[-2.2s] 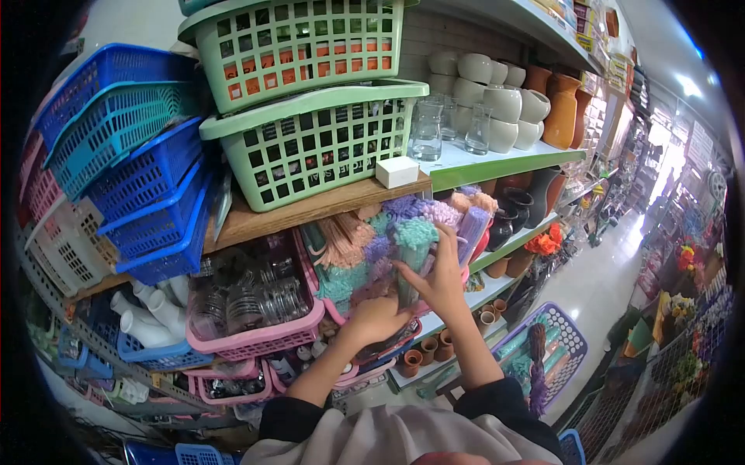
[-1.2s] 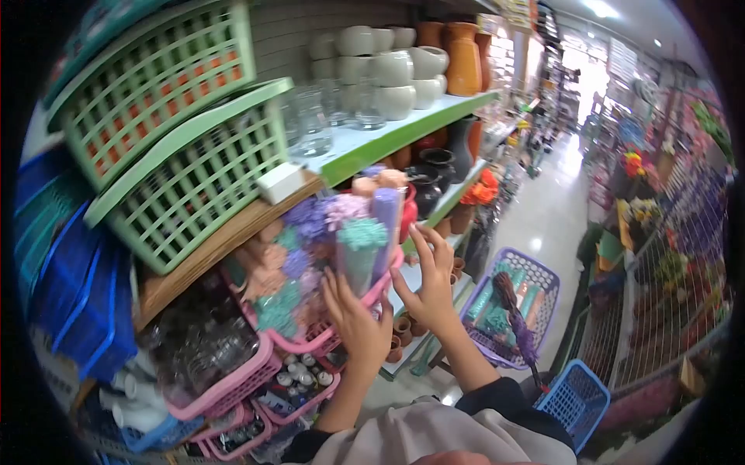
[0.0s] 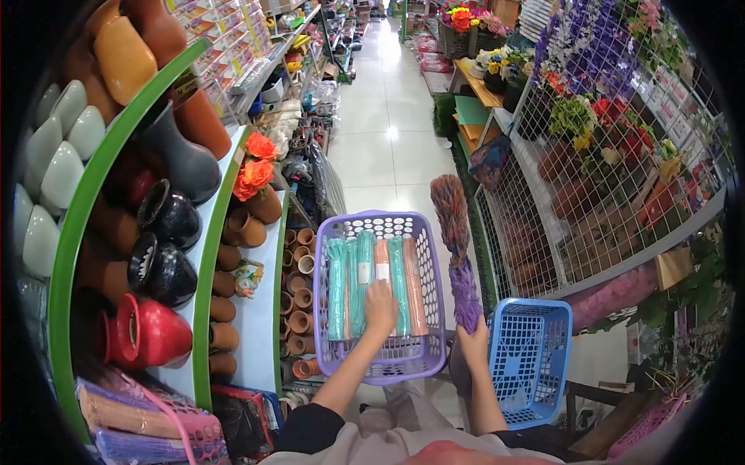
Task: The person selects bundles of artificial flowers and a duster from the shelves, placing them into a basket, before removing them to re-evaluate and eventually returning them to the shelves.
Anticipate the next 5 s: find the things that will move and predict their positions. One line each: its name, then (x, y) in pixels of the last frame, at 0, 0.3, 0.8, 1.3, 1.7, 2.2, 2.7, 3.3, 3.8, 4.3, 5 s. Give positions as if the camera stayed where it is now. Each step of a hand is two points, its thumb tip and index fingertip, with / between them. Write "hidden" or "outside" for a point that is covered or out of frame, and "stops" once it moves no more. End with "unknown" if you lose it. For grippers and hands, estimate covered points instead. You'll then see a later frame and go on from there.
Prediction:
brown and purple duster: (459, 256) (457, 256) (462, 265) (421, 311) (391, 396) outside (380, 452) outside (475, 429) (469, 448) (495, 415)
teal pipe cleaner bundle: (399, 285) (398, 270) (397, 281) (379, 368) (338, 462) outside outside outside outside outside outside
left hand: (395, 298)/(383, 284) (409, 303)/(395, 297) (398, 296)/(385, 288) (369, 379)/(376, 356) outside/(348, 455) outside outside outside outside outside outside
right hand: (459, 324)/(470, 312) (457, 323)/(467, 309) (463, 329)/(474, 316) (451, 390)/(452, 372) (443, 457)/(441, 435) outside outside outside (517, 462)/(513, 447) (527, 462)/(526, 444) (524, 455)/(522, 441)

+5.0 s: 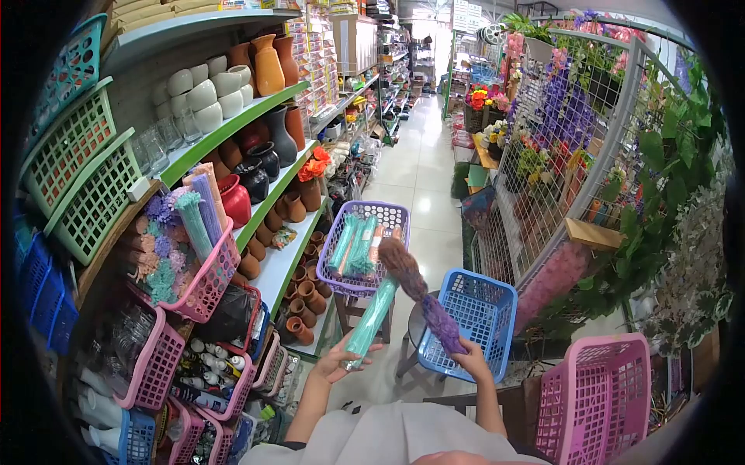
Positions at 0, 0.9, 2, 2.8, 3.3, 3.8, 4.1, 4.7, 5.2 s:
brown and purple duster: (419, 293) (406, 304) (392, 342) (397, 241) (373, 253) (357, 243) stops
teal pipe cleaner bundle: (374, 314) (370, 307) (372, 297) (349, 266) (328, 237) (345, 237) (348, 262) (263, 271) (177, 232)
left hand: (355, 356)/(366, 333) (354, 350)/(351, 322) (360, 355)/(346, 329) (314, 289)/(320, 265) (296, 254)/(300, 234) (298, 260)/(308, 236) (298, 291)/(307, 272) (228, 324)/(220, 304) (178, 269)/(164, 261)
right hand: (449, 360)/(448, 347) (445, 364)/(442, 353) (461, 367)/(453, 350) (409, 281)/(418, 271) (383, 278)/(386, 265) (378, 220)/(386, 218) (376, 226)/(381, 224) (292, 206)/(285, 199) (144, 189)/(140, 185)

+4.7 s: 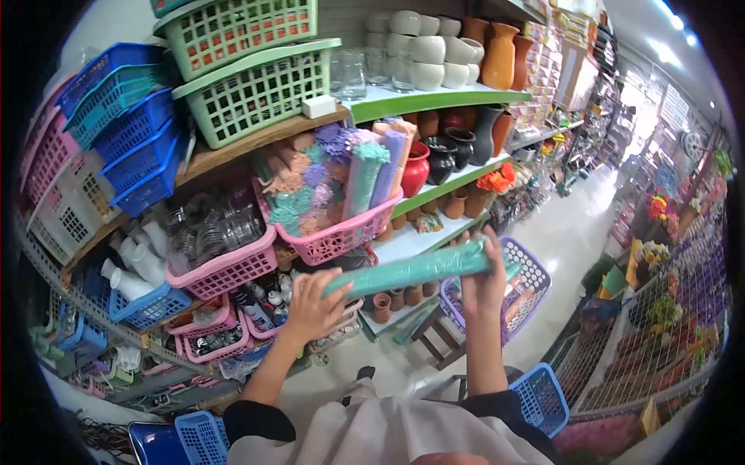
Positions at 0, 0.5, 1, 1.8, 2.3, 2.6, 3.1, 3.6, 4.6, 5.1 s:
brown and purple duster: (496, 288) (496, 288) (496, 288) (496, 288) (496, 288) (496, 288) (496, 288) (498, 292) (531, 294) (521, 307)
teal pipe cleaner bundle: (407, 271) (333, 168) (334, 180) (339, 174) (341, 171) (341, 173) stops
teal pipe cleaner bundle: (498, 282) (498, 282) (498, 282) (498, 282) (498, 282) (498, 282) (498, 282) (498, 282) (504, 273) (474, 286)
left hand: (339, 301)/(348, 284) (321, 211)/(309, 193) (329, 219)/(315, 212) (330, 214)/(325, 205) (333, 211)/(328, 211) (329, 205)/(322, 202) (405, 290)/(408, 284) (455, 282)/(458, 281) (498, 282)/(489, 281) (449, 297)/(455, 304)
right hand: (490, 244)/(483, 227) (332, 116)/(328, 108) (329, 153)/(326, 131) (341, 154)/(334, 138) (351, 151)/(341, 128) (351, 170)/(347, 136) (461, 273)/(464, 269) (496, 333)/(509, 328) (513, 323)/(517, 329) (490, 351)/(499, 350)

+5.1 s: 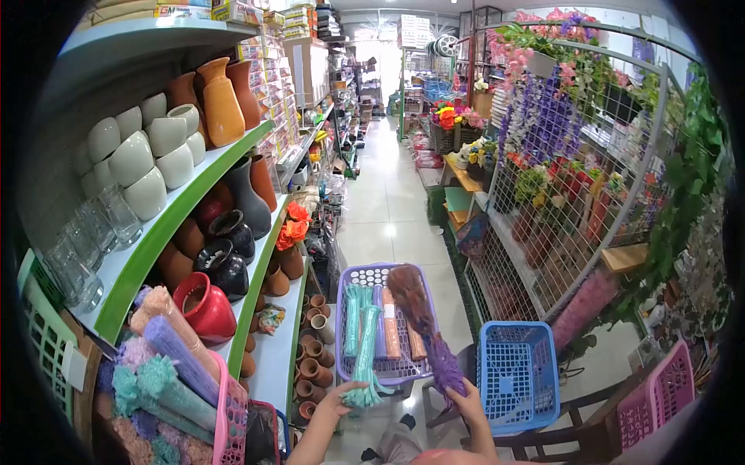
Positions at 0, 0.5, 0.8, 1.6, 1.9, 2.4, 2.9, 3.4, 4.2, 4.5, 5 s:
brown and purple duster: (426, 329) (419, 400) (474, 374) (494, 381) (466, 429) (494, 374) (469, 405) (472, 401) (491, 371) (477, 384) (452, 404)
teal pipe cleaner bundle: (367, 352) (406, 377) (456, 418) (486, 451) (488, 436) (472, 432) (474, 417) (473, 418) (479, 454) (465, 455) (451, 464)
left hand: (359, 383)/(370, 380) (379, 412)/(397, 414) (427, 439)/(441, 431) (453, 463)/(460, 456) (451, 461)/(454, 454) (436, 453)/(428, 438) (417, 446)/(411, 431) (418, 446)/(409, 429) (451, 462)/(449, 434) outside/(433, 420) (407, 454)/(428, 435)
right hand: (446, 389)/(450, 376) (485, 432)/(479, 423) (519, 422)/(516, 412) (538, 421)/(535, 415) (529, 443)/(523, 437) (527, 424)/(524, 412) (514, 446)/(510, 436) (516, 440)/(512, 431) (530, 424)/(526, 417) (528, 427)/(522, 421) (519, 430)/(514, 425)

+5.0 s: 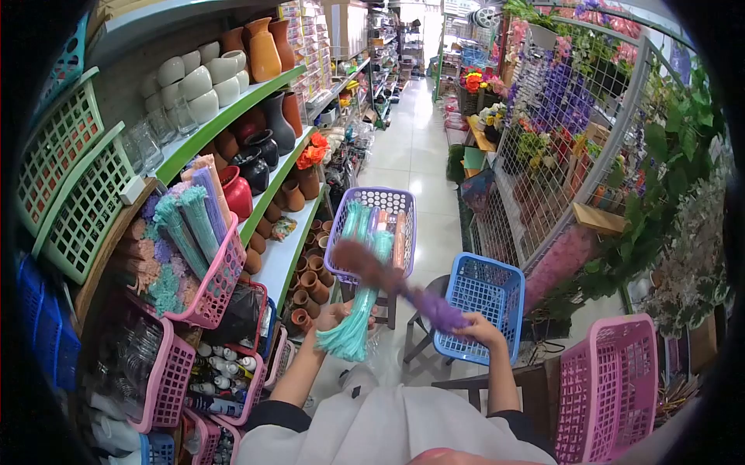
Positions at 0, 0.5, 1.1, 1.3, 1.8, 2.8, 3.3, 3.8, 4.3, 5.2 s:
brown and purple duster: (398, 286) (379, 292) (386, 199) (357, 230) (384, 225) (370, 239) stops
teal pipe cleaner bundle: (363, 298) (360, 257) (343, 224) (342, 217) (325, 218) (312, 237) (304, 331) (204, 286) (168, 243) (171, 236)
left hand: (344, 302)/(367, 299) (352, 282)/(358, 264) (335, 215)/(355, 218) (327, 206)/(345, 210) (316, 209)/(332, 215) (308, 239)/(318, 235) (301, 325)/(314, 321) (199, 302)/(219, 293) (156, 292)/(157, 284) (201, 270)/(189, 271)
right hand: (453, 332)/(450, 327) (441, 309)/(440, 307) (415, 239)/(415, 239) (403, 255)/(399, 252) (397, 256)/(402, 246) (319, 251)/(307, 218) (315, 342)/(289, 329) (205, 292)/(182, 268) (146, 205)/(145, 205) (145, 245)/(137, 216)

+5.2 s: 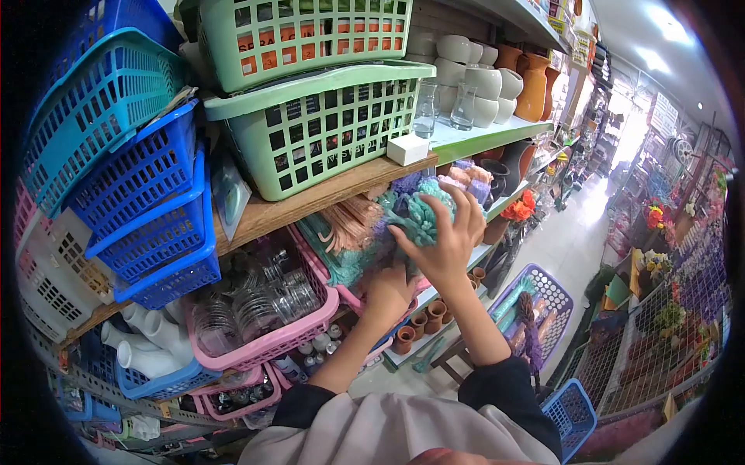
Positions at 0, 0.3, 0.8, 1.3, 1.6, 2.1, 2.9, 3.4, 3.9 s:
brown and purple duster: (530, 329) (530, 329) (530, 329) (530, 329) (530, 329) (561, 323) (574, 311) (506, 345) (503, 360)
purple pipe cleaner bundle: (530, 314) (530, 314) (530, 314) (530, 314) (530, 314) (530, 314) (537, 309) (523, 316) (513, 330)
left hand: (418, 276)/(400, 265) (426, 276)/(404, 270) (413, 279)/(397, 268) (478, 354)/(482, 342) (489, 374)/(494, 368) (525, 327)/(523, 320) (524, 323)/(524, 312) (497, 312)/(507, 324) (486, 332)/(502, 345)
right hand: (403, 225)/(431, 196) (441, 207)/(452, 189) (427, 239)/(449, 193) (525, 313)/(532, 307) (532, 361)/(545, 356) (551, 361)/(554, 365) (562, 350)/(563, 350) (534, 386)/(545, 381) (520, 411)/(532, 409)

